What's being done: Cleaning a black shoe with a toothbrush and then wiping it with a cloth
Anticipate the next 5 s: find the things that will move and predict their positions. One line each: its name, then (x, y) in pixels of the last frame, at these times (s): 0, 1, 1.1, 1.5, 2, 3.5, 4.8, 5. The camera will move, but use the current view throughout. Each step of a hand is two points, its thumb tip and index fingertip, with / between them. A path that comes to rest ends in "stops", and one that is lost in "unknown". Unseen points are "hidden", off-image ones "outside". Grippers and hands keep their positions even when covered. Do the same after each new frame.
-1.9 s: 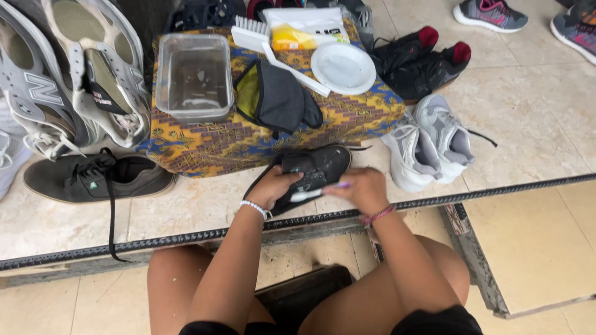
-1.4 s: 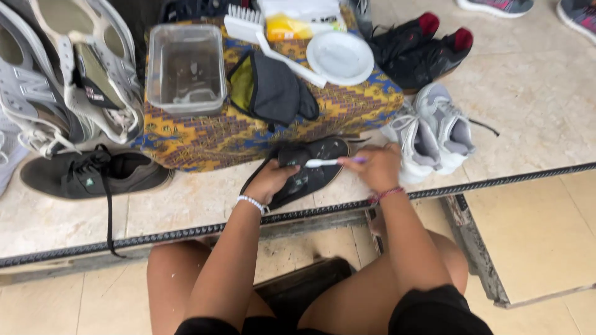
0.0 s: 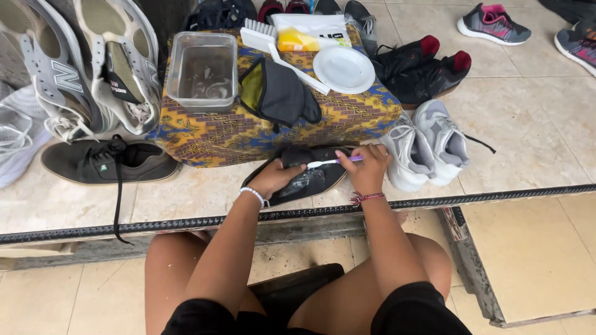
purple and white toothbrush: (335, 161) (344, 162) (335, 170) (335, 168) (331, 170) (344, 168) (338, 150) (319, 151)
left hand: (308, 166)/(300, 166) (319, 166)/(294, 162) (324, 162)/(300, 163) (312, 176)/(309, 165) (306, 167)/(302, 160) (298, 168)/(297, 162) (297, 146)/(285, 156) (297, 162)/(303, 154)
right hand: (337, 153)/(355, 159) (359, 150)/(364, 160) (342, 159)/(346, 163) (344, 156)/(352, 169) (343, 156)/(350, 165) (354, 155)/(366, 162) (348, 164)/(342, 147) (330, 165)/(327, 156)

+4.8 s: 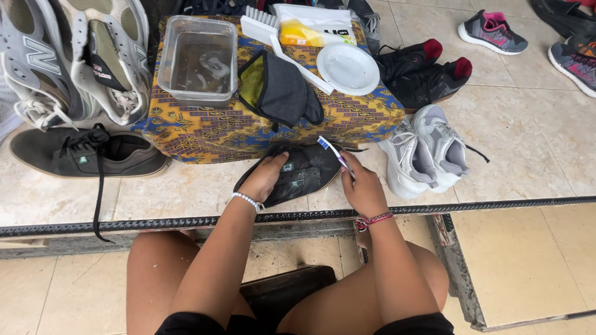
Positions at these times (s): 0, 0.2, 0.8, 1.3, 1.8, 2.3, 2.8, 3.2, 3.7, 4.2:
black sneaker with gum sole: (298, 173) (295, 174) (289, 177) (290, 181) (296, 165) (296, 163) (299, 165) (298, 163) stops
purple and white toothbrush: (337, 156) (318, 157) (225, 78) (219, 70) (302, 181) (335, 161) (330, 170) (326, 165) (334, 162) (324, 164)
left hand: (294, 149)/(280, 157) (293, 166)/(299, 157) (262, 129)/(291, 145) (291, 147)/(298, 155) (304, 185)/(302, 181) (303, 184)/(302, 178) (313, 193)/(307, 186) (319, 187)/(302, 176) (301, 173)/(294, 163) (296, 184)/(290, 182)
right hand: (347, 172)/(342, 153) (328, 172)/(325, 162) (249, 97)/(240, 93) (245, 86)/(232, 75) (314, 191)/(298, 177) (341, 175)/(333, 162) (340, 180)/(333, 171) (335, 179)/(329, 173) (340, 172)/(335, 163) (332, 174)/(329, 170)

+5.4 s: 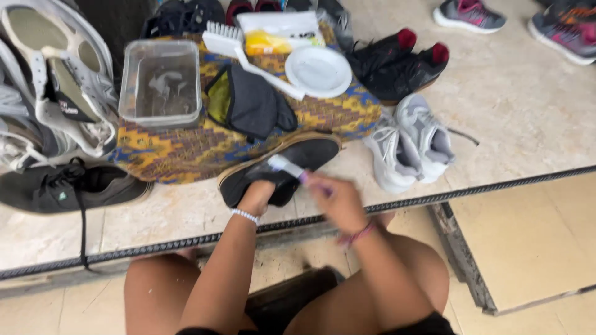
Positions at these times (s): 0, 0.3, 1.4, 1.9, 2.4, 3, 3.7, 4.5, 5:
black sneaker with gum sole: (279, 167) (279, 171) (281, 173) (281, 174) (280, 174) (278, 176) (279, 182) (281, 188) (279, 192)
purple and white toothbrush: (301, 174) (311, 168) (299, 167) (286, 184) (289, 177) (316, 158) (280, 187) (276, 176) (171, 115)
left hand: (270, 182)/(266, 178) (284, 171)/(278, 171) (295, 168)/(281, 163) (298, 167)/(283, 159) (302, 169)/(286, 158) (300, 172)/(285, 162) unknown
right hand: (314, 183)/(307, 176) (316, 179)/(312, 172) (309, 178)/(310, 191) (294, 208)/(292, 211) (299, 199)/(296, 203) (329, 172)/(324, 186) (292, 205)/(290, 213) (288, 187)/(295, 210) (190, 118)/(197, 119)

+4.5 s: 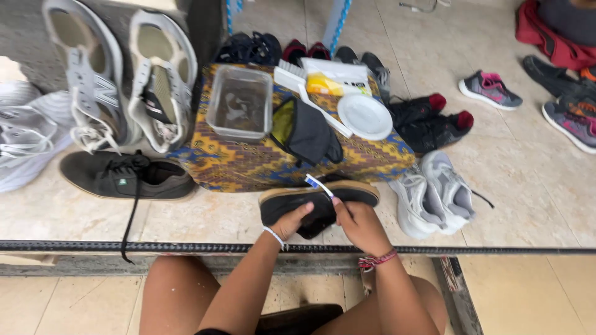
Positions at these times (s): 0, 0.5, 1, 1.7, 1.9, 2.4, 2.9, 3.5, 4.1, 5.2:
black sneaker with gum sole: (317, 205) (314, 208) (310, 200) (328, 196) (325, 199) (327, 202) (328, 199) (330, 199) (333, 204) (331, 199)
purple and white toothbrush: (326, 191) (258, 122) (257, 124) (298, 196) (332, 195) (338, 196) (318, 200) (310, 212) (303, 219) (308, 206)
left hand: (322, 206)/(322, 198) (325, 197)/(318, 207) (319, 188)/(311, 202) (333, 194)/(331, 194) (335, 197)/(323, 198) (336, 207)/(327, 206) (333, 203)/(331, 198) (323, 219)/(325, 194) (346, 189)/(325, 203) (326, 202)/(325, 186)
right hand: (336, 202)/(337, 224) (274, 127)/(276, 130) (272, 132)/(261, 121) (315, 205)/(306, 202) (348, 202)/(338, 198) (350, 201)/(341, 198) (328, 206)/(325, 205) (325, 218)/(321, 218) (318, 228)/(312, 227) (327, 214)/(323, 219)

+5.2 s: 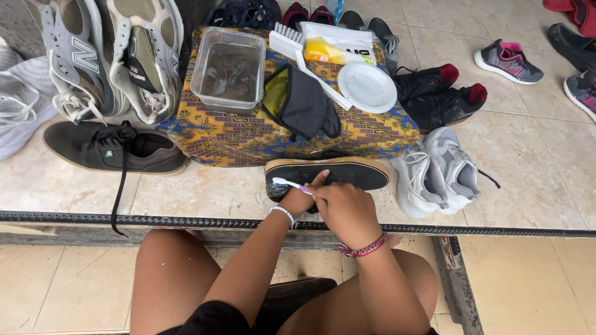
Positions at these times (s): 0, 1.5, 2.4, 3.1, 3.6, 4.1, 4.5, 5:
purple and white toothbrush: (298, 186) (318, 183) (297, 180) (326, 176) (331, 168) (365, 165) (332, 172) (319, 175)
left hand: (322, 182)/(321, 165) (327, 188)/(319, 188) (318, 193)/(308, 195) (326, 193)/(309, 191) (331, 187)/(312, 192) (329, 188)/(312, 193) (327, 189)/(313, 193) (322, 189)/(308, 193)
right hand: (318, 194)/(314, 199) (330, 189)/(322, 183) (309, 180)/(325, 189) (334, 168)/(355, 174) (345, 159)/(358, 167) (387, 159)/(392, 169) (352, 162)/(358, 173) (338, 165)/(344, 172)

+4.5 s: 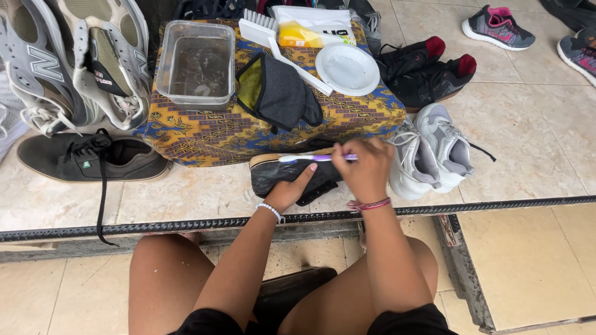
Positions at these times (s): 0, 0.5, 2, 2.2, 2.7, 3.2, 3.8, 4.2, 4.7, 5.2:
black sneaker with gum sole: (313, 174) (312, 174) (313, 173) (314, 172) (315, 171) (314, 167) (317, 158) (315, 159) (322, 164) (299, 163)
purple and white toothbrush: (318, 158) (305, 163) (330, 166) (340, 159) (344, 155) (347, 150) (359, 149) (349, 153) (349, 140) (314, 154)
left hand: (314, 176)/(302, 182) (310, 176)/(298, 181) (310, 164)/(298, 179) (315, 167)/(299, 180) (314, 167)/(300, 174) (289, 141)/(289, 151) (302, 192)/(296, 172) (269, 182)/(275, 158) (288, 173)/(277, 165) (257, 146)/(255, 162)
right hand: (337, 145)/(344, 156) (324, 150)/(330, 157) (345, 151)/(350, 159) (358, 140)/(361, 149) (366, 137)/(370, 147) (366, 132)/(373, 143) (380, 137)/(383, 153) (367, 140)/(373, 151) (361, 144)/(371, 142) (330, 156)/(338, 147)

